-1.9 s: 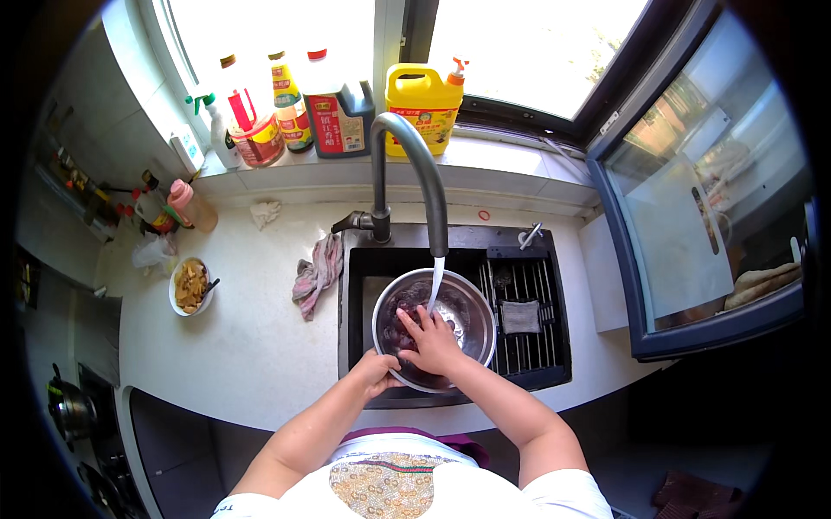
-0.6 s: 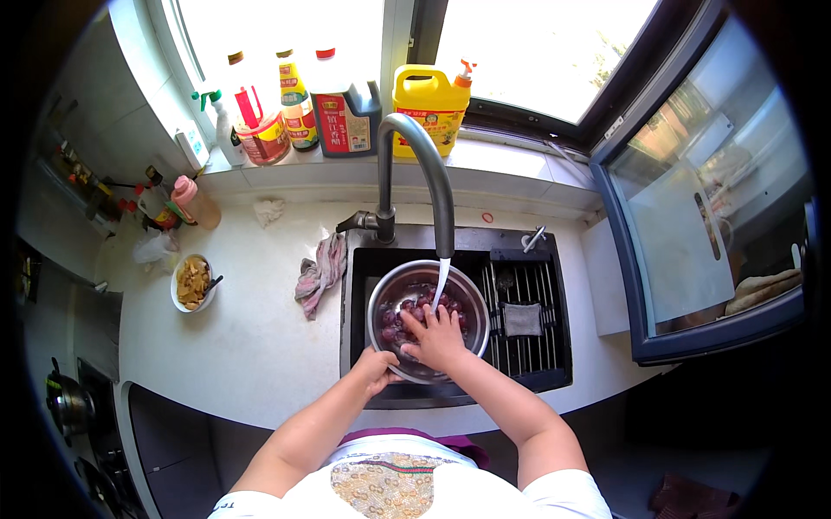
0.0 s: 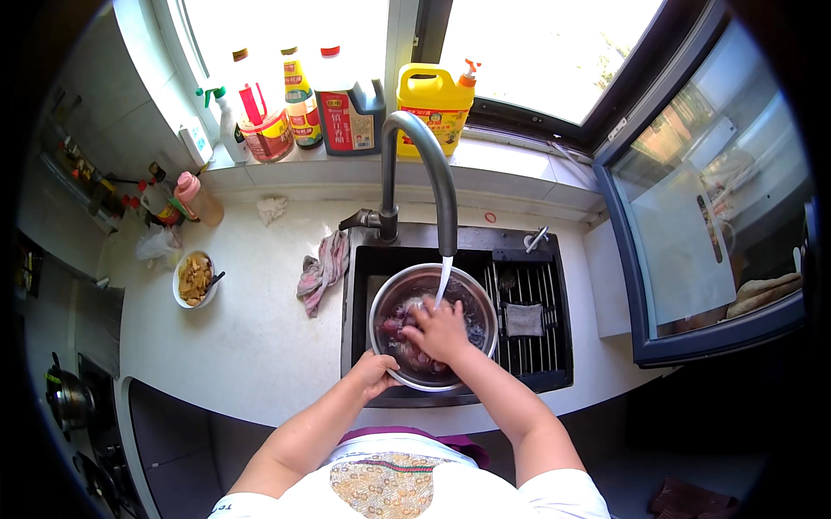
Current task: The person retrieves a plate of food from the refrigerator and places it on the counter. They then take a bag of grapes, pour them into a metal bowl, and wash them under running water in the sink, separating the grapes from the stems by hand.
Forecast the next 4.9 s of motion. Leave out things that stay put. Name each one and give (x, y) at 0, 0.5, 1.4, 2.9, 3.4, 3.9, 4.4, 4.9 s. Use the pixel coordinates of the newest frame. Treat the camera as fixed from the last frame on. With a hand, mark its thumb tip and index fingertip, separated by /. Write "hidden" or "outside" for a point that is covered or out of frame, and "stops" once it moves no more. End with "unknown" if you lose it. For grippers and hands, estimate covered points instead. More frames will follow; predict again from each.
large metal bowl: (432, 327) (432, 322) (426, 319) (302, 349) stops
bunch of purple grapes: (415, 333) (414, 330) (416, 327) (317, 359) (317, 361) (306, 360) (307, 358) (318, 360)
left hand: (396, 366)/(403, 346) (398, 361)/(403, 342) (396, 360)/(402, 343) (304, 326)/(300, 308) (311, 334)/(306, 328) (305, 338)/(302, 334) (305, 337)/(303, 332) (306, 330)/(307, 328)
right hand: (407, 334)/(416, 304) (412, 329)/(434, 305) (408, 343)/(408, 321) (318, 317)/(330, 310) (320, 322)/(325, 325) (313, 325)/(313, 323) (320, 314)/(319, 320) (332, 336)/(337, 322)

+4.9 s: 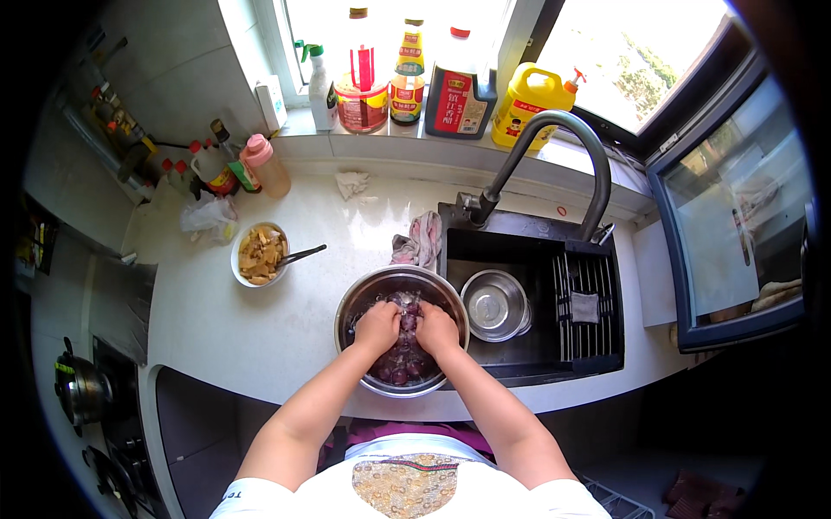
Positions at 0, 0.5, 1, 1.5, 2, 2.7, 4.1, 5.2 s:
right hand: (419, 318)/(423, 303) (410, 307)/(404, 308) (411, 313)/(404, 307) (413, 303)/(405, 311) (418, 300)/(407, 312) (413, 302)/(405, 297) (414, 303)/(410, 302) (401, 336)/(414, 318)

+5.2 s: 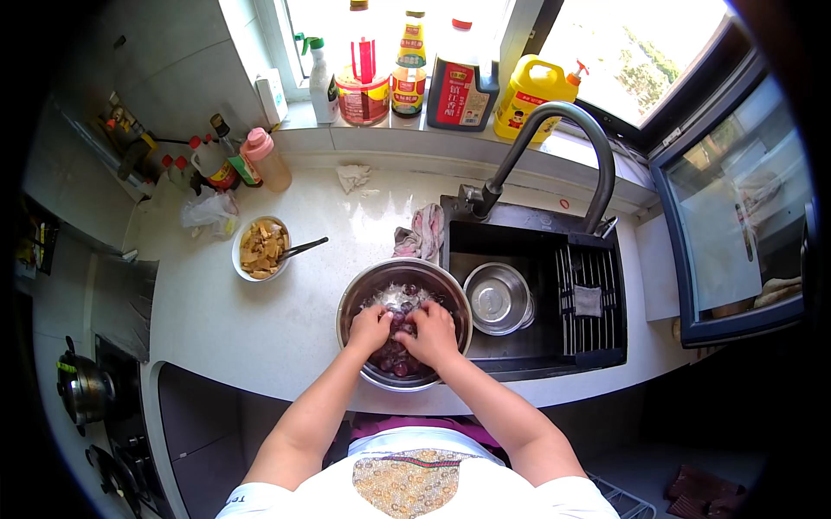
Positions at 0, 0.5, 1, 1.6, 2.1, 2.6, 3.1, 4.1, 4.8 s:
bunch of purple grapes: (401, 340) (401, 339) (403, 343) (402, 344) (403, 339) (402, 337) (401, 325) (403, 323) (406, 332)
left hand: (386, 316)/(384, 308) (391, 319)/(386, 306) (397, 313)/(395, 310) (400, 314)/(396, 313) (389, 303)/(387, 303) (386, 306)/(388, 300) (381, 312)/(385, 309) (388, 318)/(391, 315) (401, 312)/(403, 314)
right hand: (404, 329)/(417, 311) (406, 313)/(414, 302) (404, 323)/(407, 309) (406, 318)/(411, 315) (408, 314)/(415, 305) (409, 313)/(415, 300) (411, 316)/(417, 295) (412, 316)/(415, 316) (406, 312)/(407, 313)

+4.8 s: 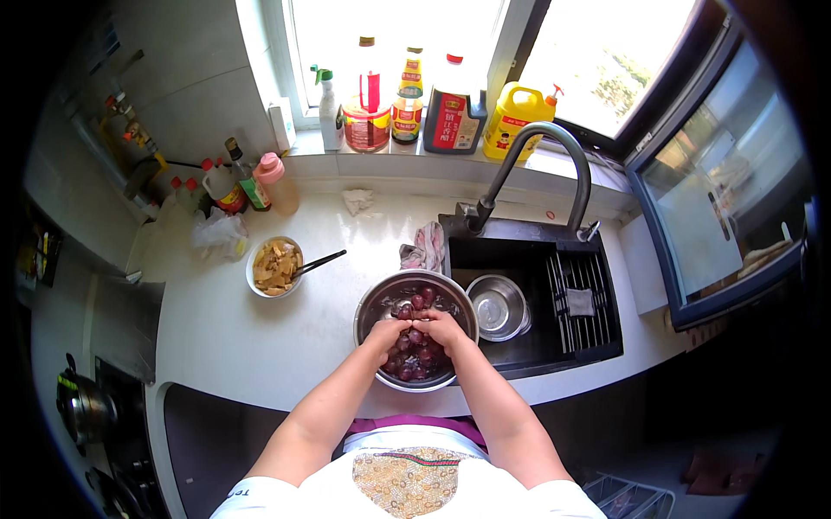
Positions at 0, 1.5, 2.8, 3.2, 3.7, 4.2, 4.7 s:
left hand: (409, 322)/(411, 324) (405, 328)/(401, 327) (407, 314)/(401, 315) (402, 313)/(401, 315) (401, 340)/(399, 331) (400, 345)/(404, 336) (415, 343)/(410, 341)
right hand: (414, 322)/(414, 324) (416, 335)/(418, 325) (426, 327)/(431, 313) (417, 328)/(425, 313) (415, 339)/(430, 324) (424, 327)/(420, 334) (437, 323)/(420, 336)

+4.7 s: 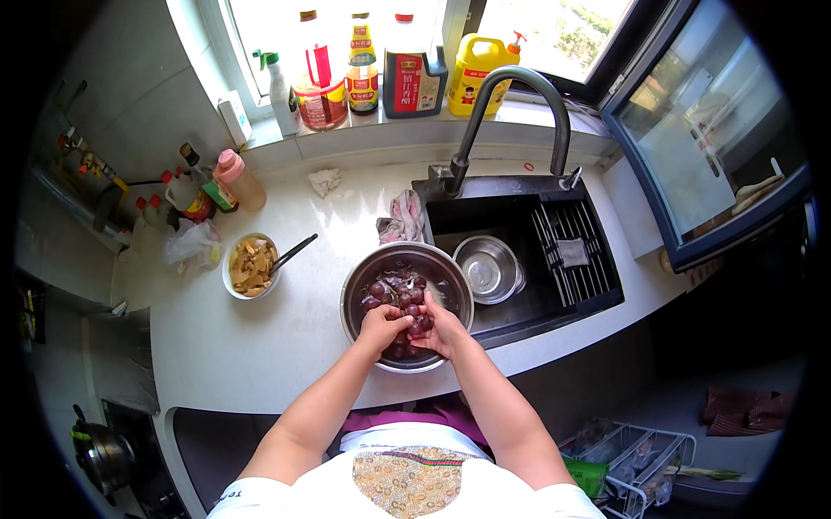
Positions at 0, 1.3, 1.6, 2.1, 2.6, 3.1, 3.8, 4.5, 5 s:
left hand: (408, 318)/(403, 317) (404, 312)/(403, 312) (407, 319)/(405, 315) (405, 315)/(406, 316) (399, 308)/(402, 305) (391, 311)/(392, 306) (398, 312)/(400, 313) (397, 312)/(394, 301) (407, 312)/(404, 309)
right hand: (427, 294)/(412, 311) (416, 312)/(412, 317) (417, 315)/(412, 316) (416, 300)/(412, 310) (430, 293)/(419, 305) (398, 322)/(420, 301) (414, 324)/(429, 296) (415, 308)/(427, 293) (423, 306)/(427, 297)

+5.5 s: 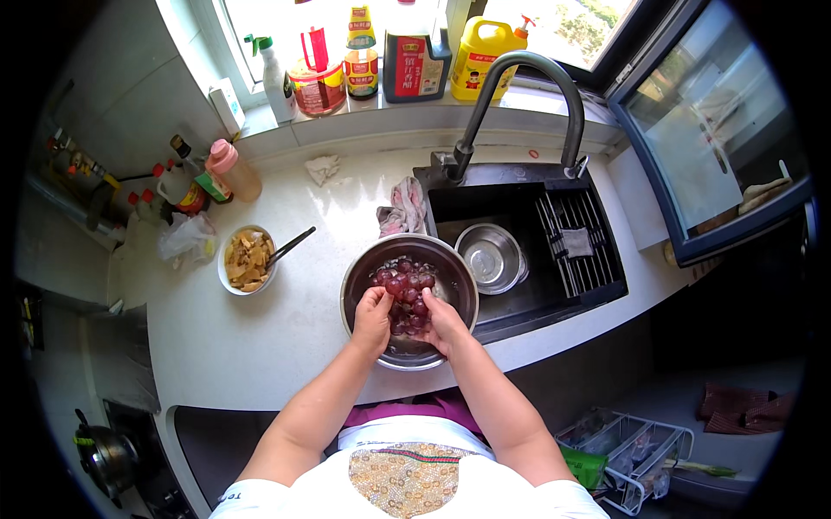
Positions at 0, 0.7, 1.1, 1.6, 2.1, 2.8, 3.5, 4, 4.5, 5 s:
left hand: (388, 290)/(391, 287) (393, 305)/(404, 301) (401, 300)/(408, 297) (402, 294)/(409, 295) (404, 297)/(408, 299) (404, 299)/(410, 299) (401, 301)/(405, 296) (408, 304)/(413, 299) (406, 308)/(412, 303) (405, 313)/(408, 304)
right hand: (426, 289)/(413, 295) (419, 306)/(418, 298) (416, 305)/(424, 292) (408, 306)/(414, 291) (414, 309)/(413, 291) (412, 305)/(413, 299) (434, 297)/(438, 290) (414, 309)/(426, 289) (411, 310)/(418, 299) (421, 307)/(430, 299)

